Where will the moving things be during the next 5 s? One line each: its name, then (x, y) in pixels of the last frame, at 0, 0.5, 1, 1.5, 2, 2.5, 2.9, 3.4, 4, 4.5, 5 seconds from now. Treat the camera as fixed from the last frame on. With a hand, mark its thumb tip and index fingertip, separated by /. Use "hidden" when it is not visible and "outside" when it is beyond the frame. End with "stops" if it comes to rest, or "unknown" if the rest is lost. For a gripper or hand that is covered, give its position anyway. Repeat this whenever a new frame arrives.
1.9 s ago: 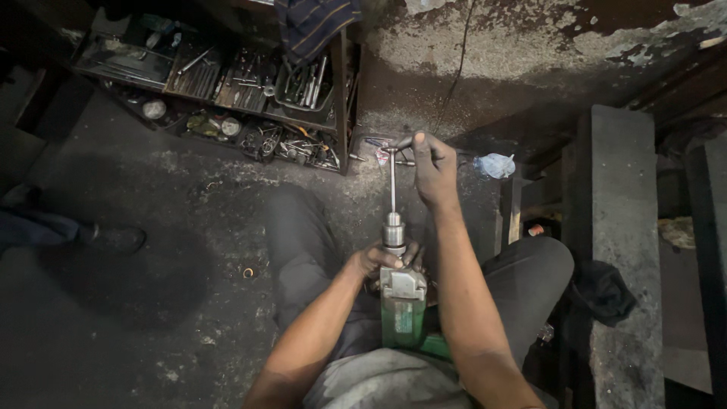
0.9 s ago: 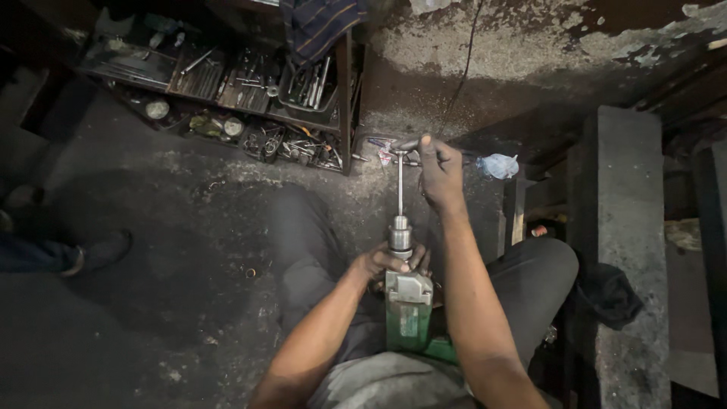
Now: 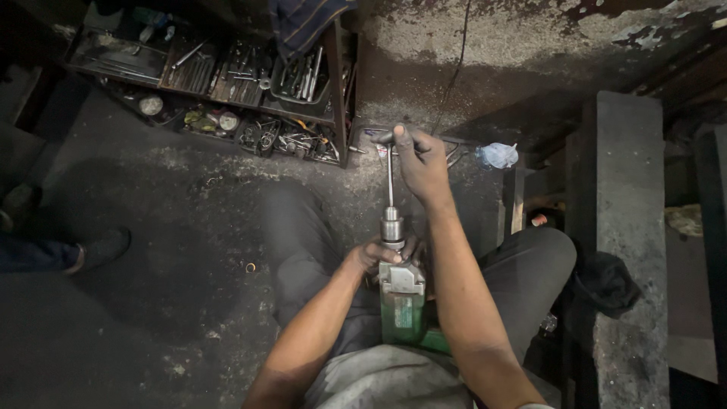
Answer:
small piece of sandpaper: (383, 137) (387, 135) (393, 137) (393, 136) (393, 139) (390, 139) (391, 141) (392, 140) (393, 139) (391, 135) (422, 133)
right hand: (397, 131)/(382, 138) (403, 125)/(383, 137) (407, 126)/(394, 138) (409, 124)/(393, 140) (406, 127)/(391, 137) (402, 128)/(387, 140) (404, 128)/(389, 141) (407, 129)/(390, 141) (407, 126)/(390, 138) (399, 135)/(385, 136) (422, 139)/(438, 118)

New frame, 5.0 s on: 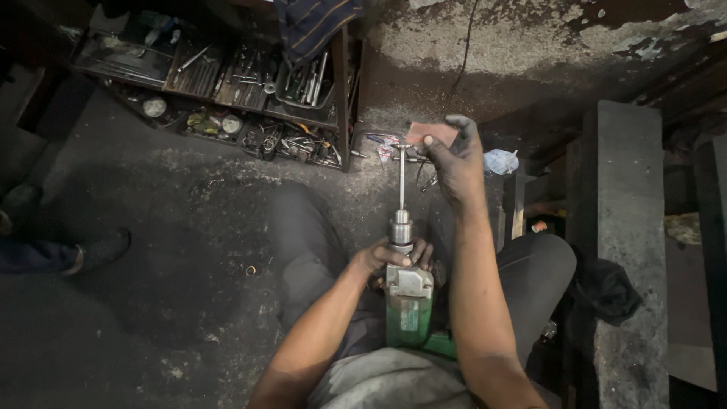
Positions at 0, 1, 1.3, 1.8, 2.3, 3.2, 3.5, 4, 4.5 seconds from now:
small piece of sandpaper: (429, 134) (407, 145) stops
right hand: (430, 140)/(446, 119) (414, 152)/(398, 141) (418, 156)/(397, 142) (416, 154)/(397, 142) (415, 155)/(396, 143) (415, 158)/(394, 144) (416, 158)/(394, 143) (413, 154)/(393, 141) (410, 156)/(391, 142)

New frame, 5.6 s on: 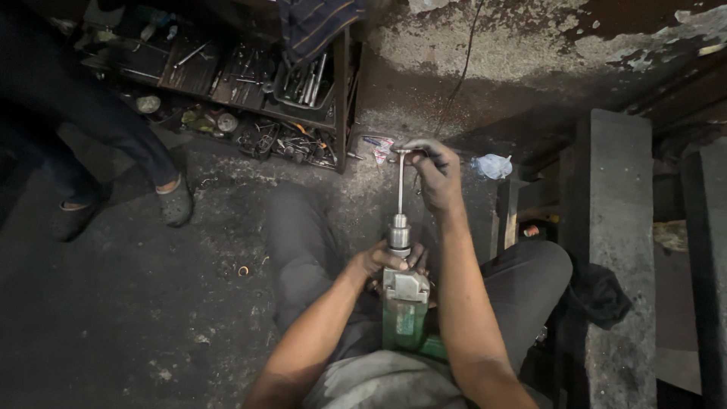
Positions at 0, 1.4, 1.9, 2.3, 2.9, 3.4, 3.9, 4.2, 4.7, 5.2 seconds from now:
right hand: (417, 159)/(406, 147) (418, 164)/(402, 148) (417, 161)/(402, 147) (416, 163)/(399, 146) (415, 160)/(401, 145) (413, 160)/(400, 148) (425, 146)/(416, 137) (416, 154)/(416, 135) (412, 157)/(409, 134) (414, 149)/(407, 134)

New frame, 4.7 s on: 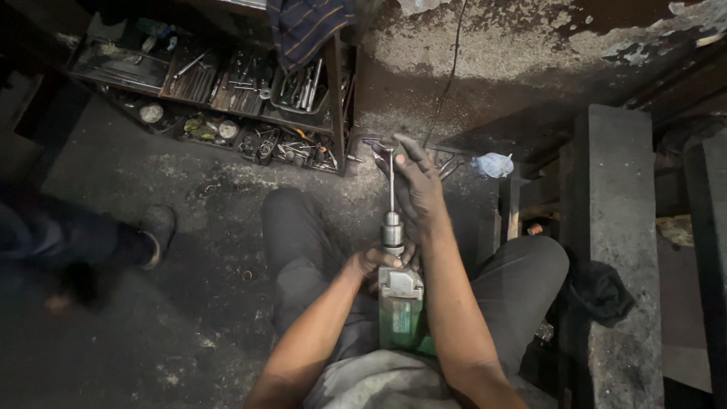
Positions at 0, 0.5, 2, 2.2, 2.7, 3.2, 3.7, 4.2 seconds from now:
small piece of sandpaper: (391, 155) (392, 145) (391, 144) (388, 144) (389, 149) (388, 151) (395, 150) (409, 142)
right hand: (399, 158)/(396, 135) (401, 150)/(394, 135) (405, 145)/(388, 144) (393, 153)/(396, 137) (394, 150)/(391, 139) (396, 149)/(388, 143) (394, 151)/(393, 142) (426, 139)/(413, 135)

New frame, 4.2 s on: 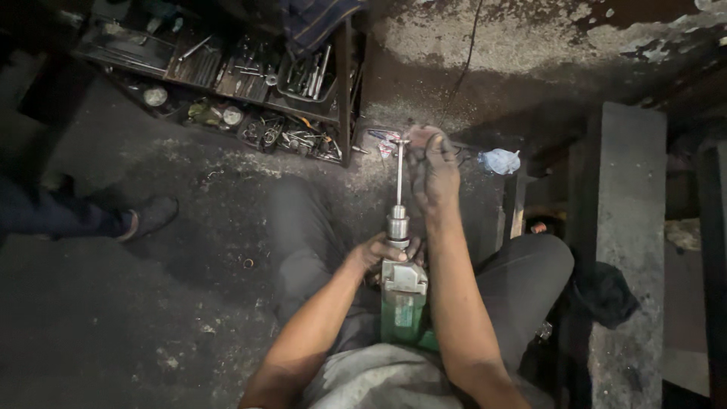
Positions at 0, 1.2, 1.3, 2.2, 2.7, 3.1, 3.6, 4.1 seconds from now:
small piece of sandpaper: (420, 137) (395, 183) (397, 182) (431, 145) (401, 154) (399, 162) (396, 161) (396, 177)
right hand: (438, 136)/(425, 130) (409, 169)/(402, 176) (410, 164)/(400, 175) (456, 147)/(438, 141) (415, 154)/(407, 146) (407, 153)/(398, 155) (413, 152)/(399, 157) (405, 164)/(395, 172)

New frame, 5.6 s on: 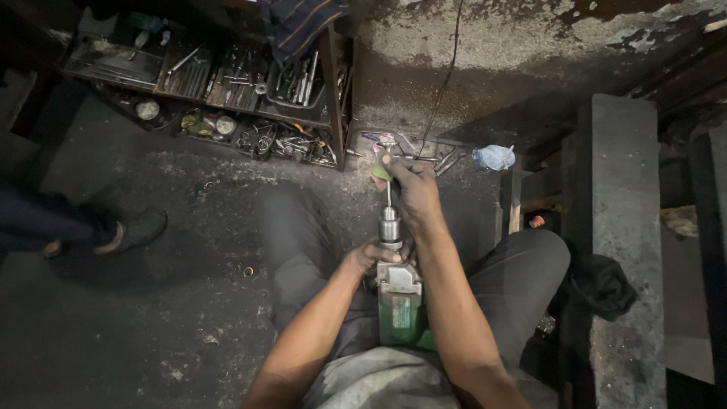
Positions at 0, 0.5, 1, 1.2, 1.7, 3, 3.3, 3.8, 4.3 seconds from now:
small piece of sandpaper: (381, 169) (384, 176) (397, 155) (395, 156) (391, 146) (391, 141) stops
right hand: (386, 157)/(377, 164) (391, 168)/(384, 171) (405, 149)/(401, 137) (402, 148)/(400, 137) (391, 146)/(390, 129) (397, 146)/(386, 138) (394, 147)/(388, 138) (399, 143)/(382, 141) (396, 144)/(388, 135)

